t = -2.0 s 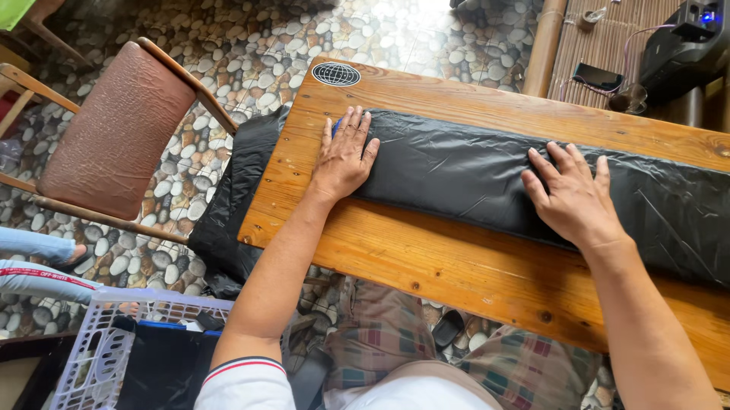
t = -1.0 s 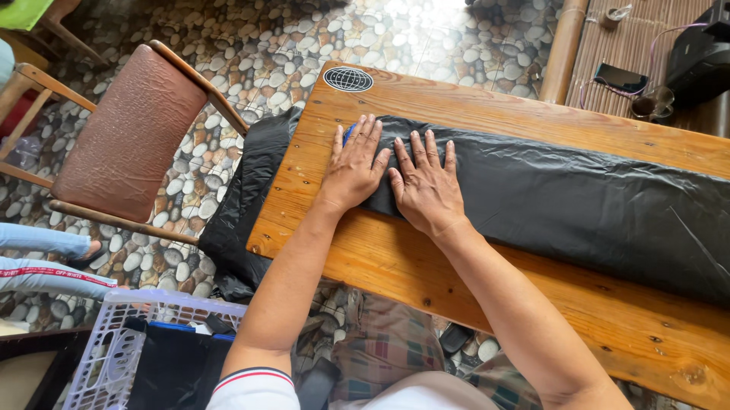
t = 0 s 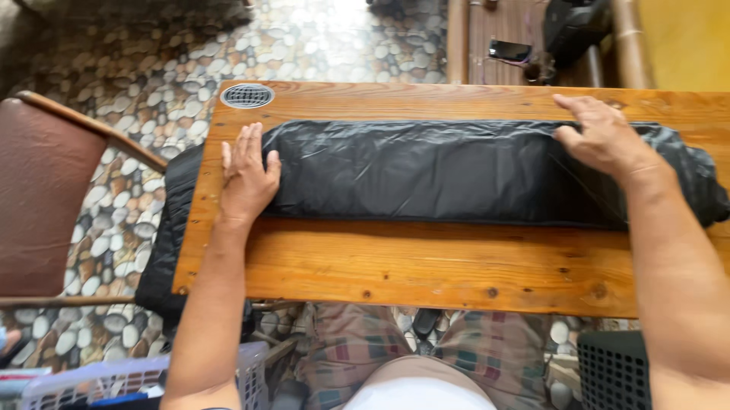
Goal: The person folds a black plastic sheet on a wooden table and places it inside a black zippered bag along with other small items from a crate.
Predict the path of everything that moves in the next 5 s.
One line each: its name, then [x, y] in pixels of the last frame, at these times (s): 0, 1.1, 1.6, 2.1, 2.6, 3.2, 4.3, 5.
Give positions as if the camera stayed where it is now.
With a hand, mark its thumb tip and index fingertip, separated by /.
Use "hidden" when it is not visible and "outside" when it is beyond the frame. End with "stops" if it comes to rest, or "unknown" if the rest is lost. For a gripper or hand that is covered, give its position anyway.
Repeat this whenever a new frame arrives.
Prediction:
black plastic sheet: [479, 171] [478, 209] [478, 224] [494, 183] [480, 168] [486, 169] [474, 172] [474, 169]
left hand: [276, 162]/[260, 131] [340, 182]/[313, 168] [335, 194]/[308, 189] [330, 169]/[305, 164] [327, 223]/[335, 188] [373, 217]/[370, 188] [371, 221]/[365, 221] [369, 219]/[361, 194]
right hand: [561, 138]/[557, 102] [620, 178]/[615, 163] [616, 206]/[618, 174] [667, 170]/[676, 152] [627, 246]/[620, 207] [466, 216]/[463, 178] [403, 199]/[389, 178] [401, 211]/[395, 195]

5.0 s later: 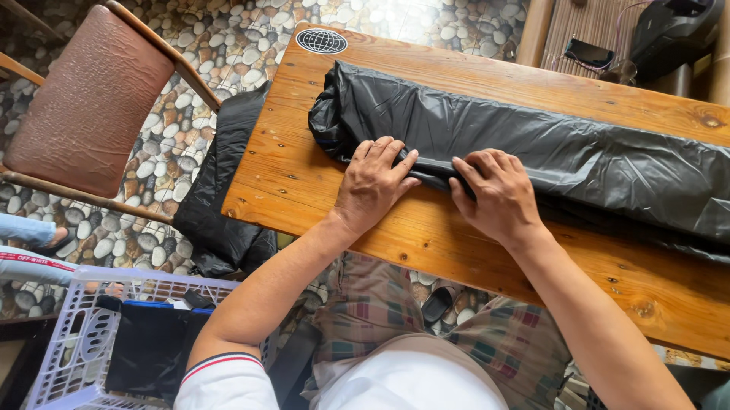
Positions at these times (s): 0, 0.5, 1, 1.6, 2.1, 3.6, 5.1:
black plastic sheet: [542, 157] [541, 153] [535, 157] [532, 159] [556, 167] [543, 164] [543, 164]
left hand: [419, 187]/[418, 160] [419, 187]/[414, 164] [416, 175]/[409, 164] [415, 189]/[410, 165] [417, 188]/[410, 164] [420, 139]/[405, 96] [404, 131]/[374, 89]
right hand: [455, 184]/[454, 167] [498, 207]/[496, 188] [520, 215]/[526, 191] [576, 232]/[586, 213] [446, 179]/[447, 143] [414, 130]/[422, 105] [508, 141]/[532, 118]

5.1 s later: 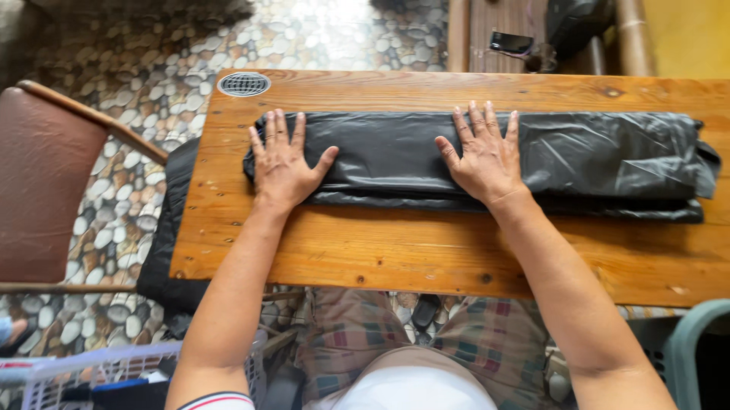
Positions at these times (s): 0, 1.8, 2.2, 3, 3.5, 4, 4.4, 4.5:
black plastic sheet: [479, 162] [479, 162] [479, 162] [479, 162] [462, 159] [470, 159] stops
left hand: [338, 157]/[303, 121] [309, 147]/[289, 123] [299, 154]/[282, 127] [299, 186]/[311, 161] [348, 214]/[351, 197] [346, 204]/[351, 199] [392, 225]/[396, 186] [406, 223]/[416, 182]
right hand: [438, 146]/[456, 119] [630, 131]/[625, 124] [537, 202]/[542, 158] [564, 238]/[564, 188] [550, 215]/[545, 200] [524, 210]/[516, 192] [532, 199]/[522, 194] [533, 196]/[525, 193]

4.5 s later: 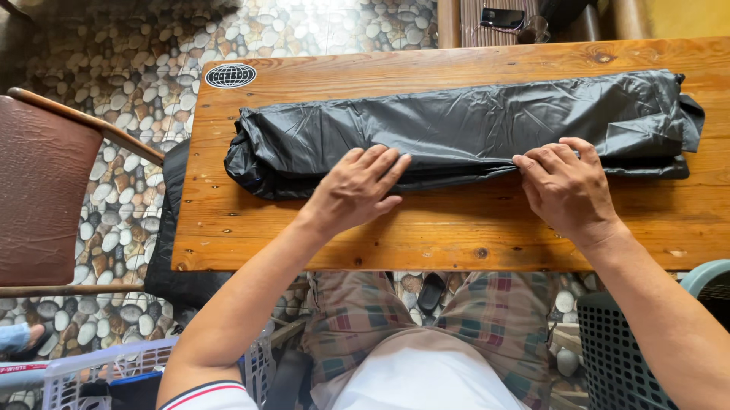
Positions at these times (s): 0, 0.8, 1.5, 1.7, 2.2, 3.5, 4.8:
black plastic sheet: [462, 134] [488, 135] [470, 187] [470, 196] [413, 188] [439, 169] [457, 163]
left hand: [401, 205]/[408, 162] [470, 208]/[468, 207] [419, 249]/[407, 238] [467, 288]/[451, 281] [571, 249]/[607, 310] [315, 131]/[301, 125] [308, 122]/[293, 125]
right hand: [526, 169]/[518, 167] [479, 166]/[494, 178] [508, 140]/[512, 134] [481, 148]/[476, 144] [425, 169]/[422, 144] [535, 138]/[552, 123] [604, 100]/[597, 121]

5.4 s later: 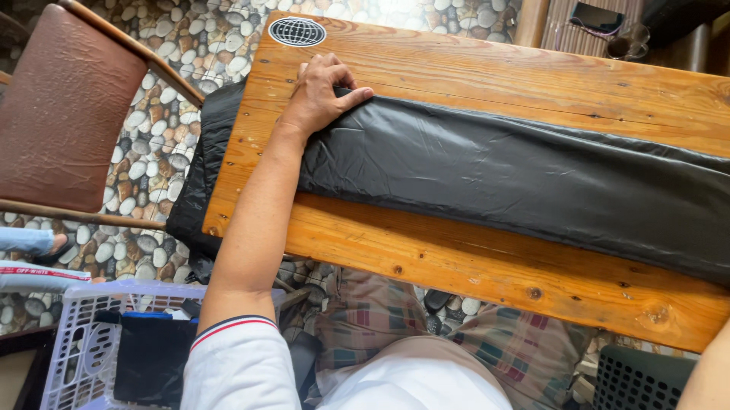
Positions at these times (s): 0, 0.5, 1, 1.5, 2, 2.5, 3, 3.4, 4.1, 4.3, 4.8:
black plastic sheet: [525, 179] [514, 172] [521, 183] [501, 176] [504, 181] [513, 173] [513, 176] [523, 177] [549, 183] [551, 180] [554, 189]
left hand: [372, 99]/[354, 99] [377, 101]/[356, 99] [378, 97]/[359, 96] [291, 73]/[271, 84] [298, 187]/[292, 189] [346, 182]/[317, 172] [349, 187]/[322, 149] [359, 201]/[347, 151] [363, 203]/[386, 162] [372, 222]/[389, 162] [427, 165]/[419, 130]

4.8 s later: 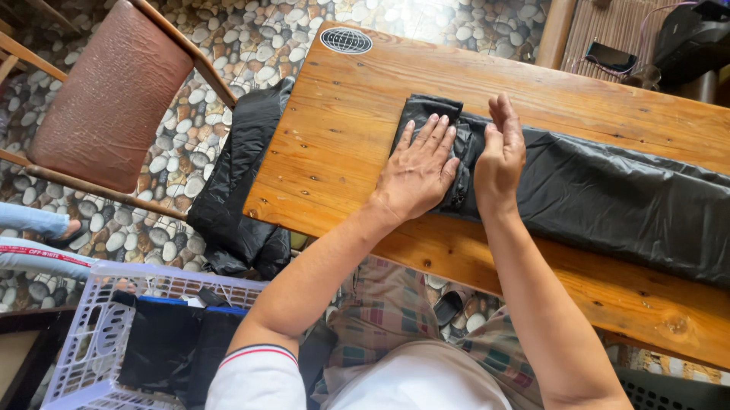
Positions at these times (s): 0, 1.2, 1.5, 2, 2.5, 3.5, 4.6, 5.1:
black plastic sheet: [587, 194] [587, 194] [587, 194] [590, 195] [585, 198] [601, 197] [616, 199] [623, 203]
left hand: [461, 168]/[455, 136] [435, 137]/[438, 116] [419, 140]/[397, 121] [416, 177]/[398, 160] [430, 177]/[400, 168] [443, 179]/[413, 151] [467, 202]/[452, 148] [475, 214]/[498, 161]
right hand: [491, 139]/[503, 102] [428, 157]/[439, 124] [426, 155]/[438, 122] [432, 148]/[444, 114] [447, 139]/[460, 106] [466, 166]/[476, 130] [492, 164]/[508, 125] [549, 133]/[518, 131]

